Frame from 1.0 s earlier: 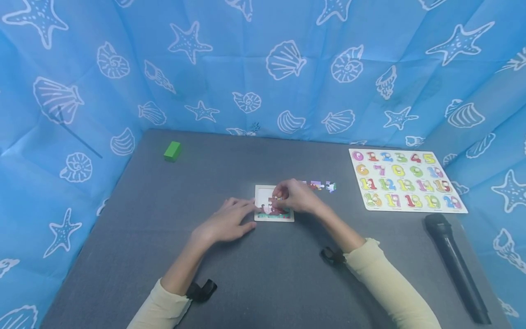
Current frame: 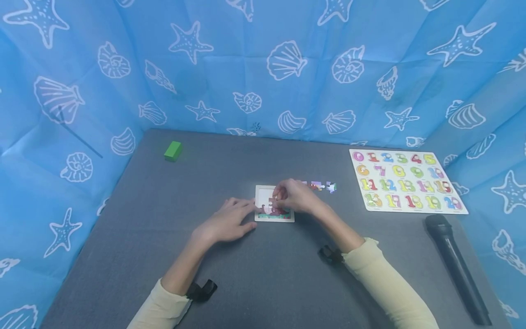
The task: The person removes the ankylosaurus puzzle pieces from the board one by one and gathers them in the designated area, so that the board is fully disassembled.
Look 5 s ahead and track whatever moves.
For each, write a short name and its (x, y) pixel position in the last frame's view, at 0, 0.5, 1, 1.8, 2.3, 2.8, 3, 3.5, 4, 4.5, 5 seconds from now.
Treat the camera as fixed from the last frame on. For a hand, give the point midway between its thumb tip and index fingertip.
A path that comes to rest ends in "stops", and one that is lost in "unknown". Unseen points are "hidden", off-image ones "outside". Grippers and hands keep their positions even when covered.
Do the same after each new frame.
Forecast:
red-brown puzzle piece: (275, 202) (274, 202) (274, 201) (280, 198) (303, 195) (323, 198) (323, 200) (323, 200) (322, 201) hidden hidden
right hand: (279, 203) (280, 203) (280, 203) (286, 198) (311, 193) (329, 195) (330, 196) (327, 197) (327, 196) (314, 199) (299, 202)

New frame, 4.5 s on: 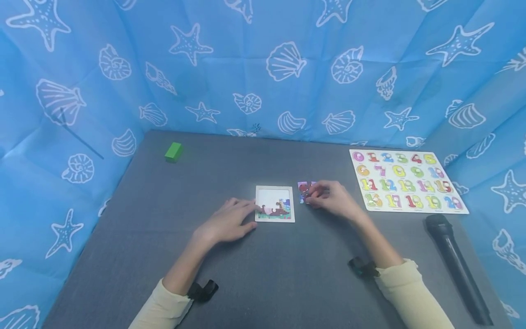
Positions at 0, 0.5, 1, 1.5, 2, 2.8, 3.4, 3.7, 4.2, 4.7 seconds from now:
blue and brown puzzle piece: (284, 204) (284, 204) (284, 204) (274, 201) stops
left hand: (265, 217) (265, 218) (259, 215) (257, 215) (257, 214) (258, 214) (258, 214) (258, 214) (273, 218) (281, 226)
right hand: (314, 199) (299, 202) (290, 200) (279, 200) stops

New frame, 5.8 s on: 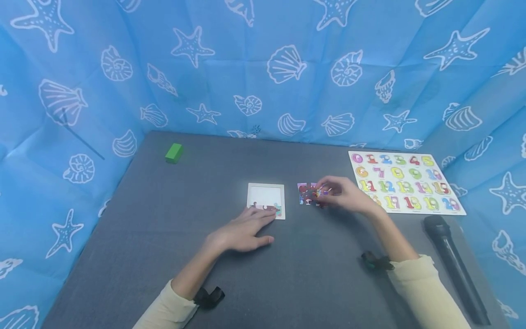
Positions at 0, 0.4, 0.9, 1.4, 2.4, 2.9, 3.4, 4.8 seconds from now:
blue and brown puzzle piece: (322, 192) (332, 195) (335, 198) (335, 199) (334, 200) (333, 201) hidden (334, 201)
right hand: (322, 196) (334, 198) (336, 201) (336, 202) (337, 201) (333, 200) (312, 195) (260, 207)

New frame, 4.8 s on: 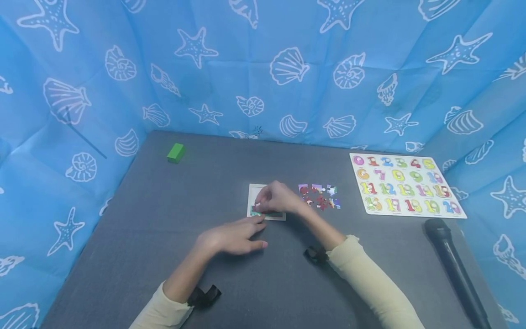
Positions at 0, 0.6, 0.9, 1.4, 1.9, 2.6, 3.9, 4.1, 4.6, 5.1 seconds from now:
green and brown corner puzzle piece: (256, 210) (255, 210) (258, 207) (275, 205) (296, 208) (306, 214) stops
right hand: (261, 208) (260, 206) (264, 203) (282, 199) (303, 205) (312, 212) (302, 210) (294, 209) (274, 208) (268, 210)

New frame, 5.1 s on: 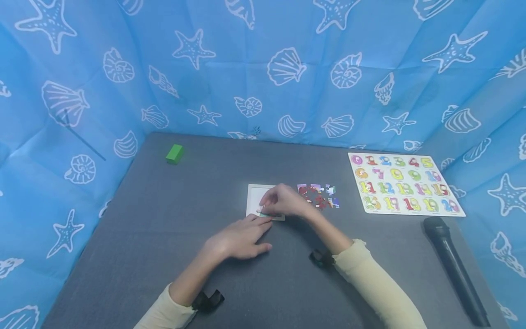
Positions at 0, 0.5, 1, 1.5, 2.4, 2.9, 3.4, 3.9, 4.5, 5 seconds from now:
brown and green edge puzzle piece: (265, 212) (265, 212) (264, 212) (265, 212) (290, 208) (315, 212) (317, 216) stops
right hand: (267, 210) (266, 212) (267, 212) (267, 211) (294, 206) (319, 209) (322, 214) (322, 213) (309, 210) (284, 210)

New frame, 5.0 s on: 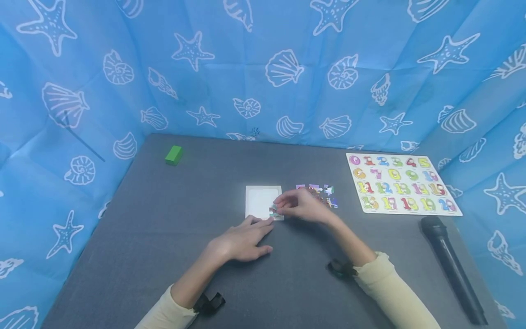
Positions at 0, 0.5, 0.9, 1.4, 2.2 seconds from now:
green and brown corner puzzle piece: (275, 211) (274, 212) (274, 211) (280, 210) (328, 213)
right hand: (283, 210) (279, 212) (280, 211) (285, 208) (334, 209)

